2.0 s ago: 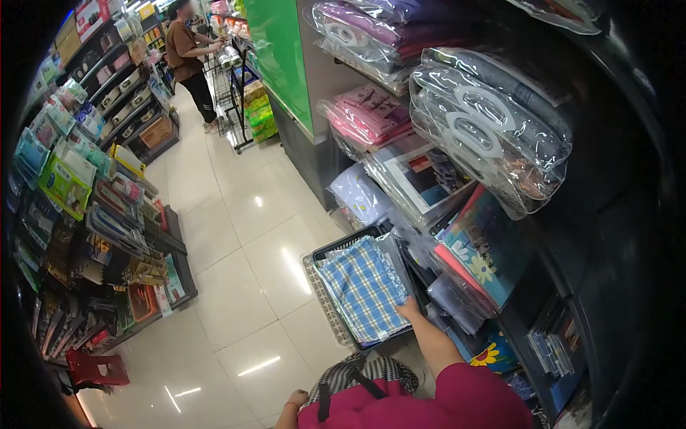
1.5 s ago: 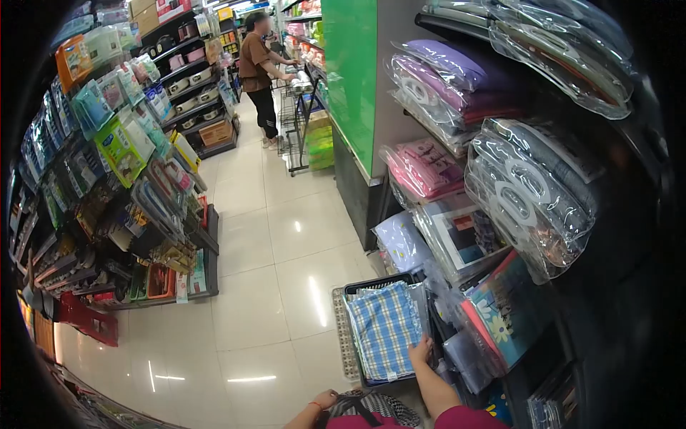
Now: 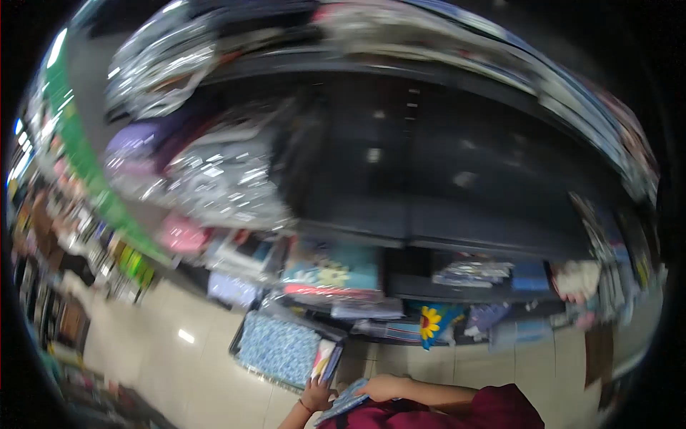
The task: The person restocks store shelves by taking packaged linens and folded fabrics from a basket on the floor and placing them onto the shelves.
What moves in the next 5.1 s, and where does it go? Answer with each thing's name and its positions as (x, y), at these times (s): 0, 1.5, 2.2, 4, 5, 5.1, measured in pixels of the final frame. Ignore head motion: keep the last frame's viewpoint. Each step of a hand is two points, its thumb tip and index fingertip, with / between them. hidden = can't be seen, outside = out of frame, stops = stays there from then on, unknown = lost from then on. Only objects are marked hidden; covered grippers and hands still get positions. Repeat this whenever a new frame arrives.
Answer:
blue plaid pillowcase: (345, 401) (553, 321) (572, 232) (570, 222) stops
left hand: (331, 403)/(337, 395) (523, 330)/(526, 323) (588, 206)/(593, 189) (466, 358)/(460, 354) (333, 350)/(333, 339) (320, 345)/(322, 334)
right hand: (371, 396)/(356, 395) (587, 320)/(587, 311) (591, 276)/(596, 268) (500, 354)/(500, 356) (434, 371)/(432, 372) (431, 382)/(429, 384)

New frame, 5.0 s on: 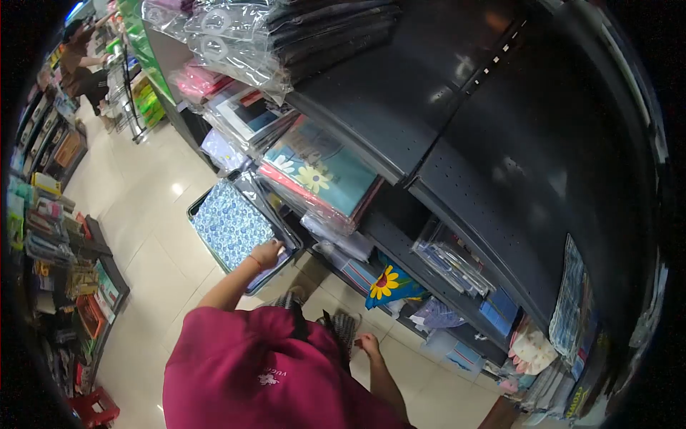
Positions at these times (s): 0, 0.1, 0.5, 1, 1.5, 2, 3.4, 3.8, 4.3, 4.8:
blue floral pillowcase: (230, 224) (230, 224) (224, 214) (230, 224) (321, 260) (415, 373) (562, 362) (601, 330) (568, 303) (568, 307)
left hand: (275, 256)/(282, 244) (267, 244)/(276, 233) (268, 221)/(268, 223) (255, 254)/(261, 254) (324, 324)/(336, 325) (383, 329)/(389, 317) (554, 356)/(569, 335) (604, 310)/(611, 295) (563, 295)/(566, 280) (569, 300)/(569, 285)
right hand: (359, 335)/(357, 334) (349, 344)/(346, 344) (338, 366)/(337, 368) (314, 303)/(322, 293) (326, 296)/(318, 296) (416, 392)/(423, 382) (575, 376)/(583, 359) (609, 354)/(618, 335) (570, 321)/(579, 314) (575, 322)/(582, 314)

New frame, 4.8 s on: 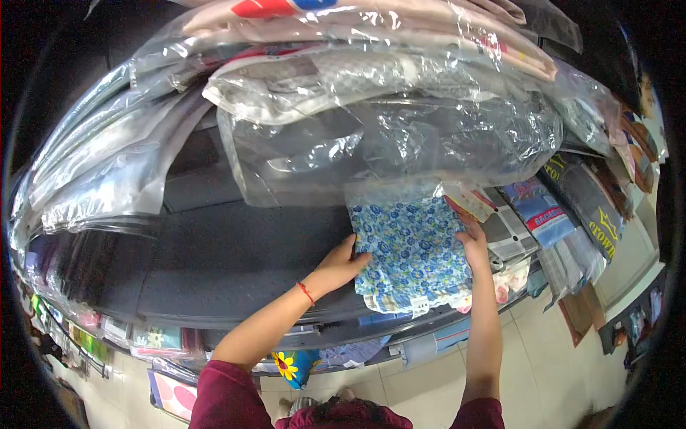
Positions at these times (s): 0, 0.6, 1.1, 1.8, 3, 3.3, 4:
left hand: (370, 255)/(363, 238) (367, 263)/(355, 233) (360, 311)/(370, 288) (229, 417)/(228, 414) (186, 392)/(188, 393) (173, 394)/(175, 389) (178, 378)/(187, 368)
right hand: (458, 235)/(461, 215) (465, 226)/(465, 212) (462, 231)/(459, 220) (323, 403)/(324, 402) (240, 420)/(244, 417) (188, 407)/(189, 390) (210, 413)/(219, 402)

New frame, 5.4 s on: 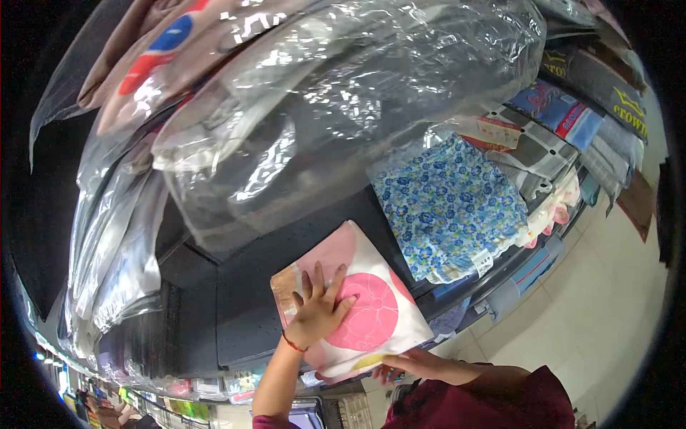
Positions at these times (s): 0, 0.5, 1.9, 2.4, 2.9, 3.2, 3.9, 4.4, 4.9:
folded cloth with pink circles: (348, 304) (342, 251) (337, 289) stops
folded lavender cloth: (273, 425) (273, 425) (273, 425) outside outside (322, 408) (345, 375) (329, 240) (329, 235)
left hand: (355, 302)/(340, 270) (349, 242)/(339, 217) outside outside outside (327, 421)/(334, 419) (309, 418)/(305, 383) (299, 284)/(292, 271) (319, 296)/(318, 270)
right hand: (383, 358)/(373, 374) (400, 353)/(386, 352) (307, 426)/(307, 425) (299, 420)/(293, 411) (272, 427)/(273, 425) (324, 411)/(326, 408) outside/(424, 414) (372, 249)/(370, 221) (371, 248)/(368, 223)

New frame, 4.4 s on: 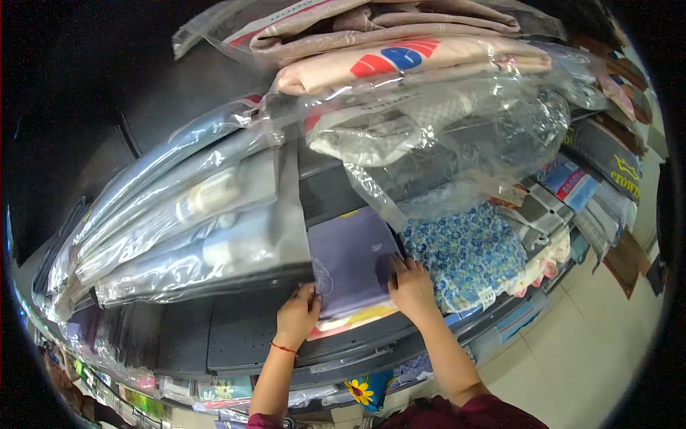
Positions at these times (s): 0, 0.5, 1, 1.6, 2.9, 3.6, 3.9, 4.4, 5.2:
left hand: (320, 299)/(314, 286) (339, 313)/(343, 288) (334, 309)/(337, 279) (316, 304)/(324, 287) outside outside outside outside outside
right hand: (394, 276)/(397, 251) (397, 274)/(398, 251) (406, 267)/(402, 252) (403, 274)/(399, 251) (252, 412)/(251, 413) outside outside outside (339, 367)/(334, 347)

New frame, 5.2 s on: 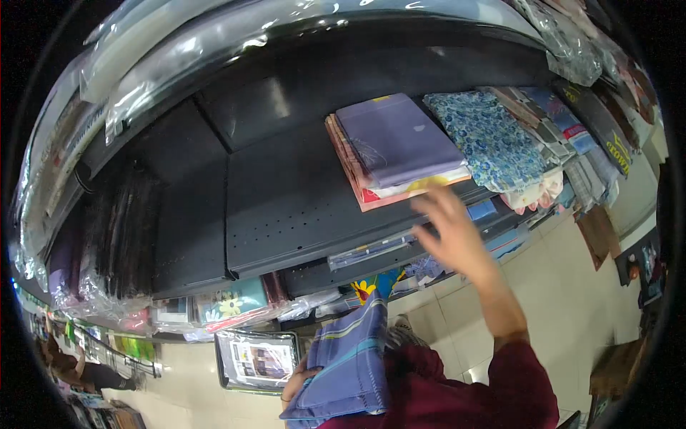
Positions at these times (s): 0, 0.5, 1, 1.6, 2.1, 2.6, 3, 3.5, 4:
folded cloth with pink circles: (391, 193) (366, 186) (400, 91) (366, 261) (384, 237) (389, 214) (391, 205) (399, 211) (392, 208)
folded lavender cloth: (399, 139) (399, 138) (401, 67) (406, 183) (396, 167) (401, 152) (395, 149) (401, 152) (396, 156)
folded purple striped cloth: (341, 365) (244, 380) (327, 245) (369, 288) (377, 258) (383, 237) (388, 227) (407, 225) (396, 223)
left hand: (321, 372)/(317, 354) (252, 418)/(229, 404) (309, 248)/(287, 218) (338, 197)/(308, 176) (344, 165)/(325, 144) (352, 141)/(334, 127) (344, 141)/(335, 129) (356, 189)/(342, 167) (351, 250)/(335, 228)
right hand: (421, 230)/(421, 205) (404, 187)/(397, 167) (426, 84)/(429, 89) (428, 255)/(410, 224) (453, 229)/(445, 191) (452, 215)/(448, 173) (453, 202)/(437, 172) (457, 209)/(454, 165) (450, 198)/(441, 168)

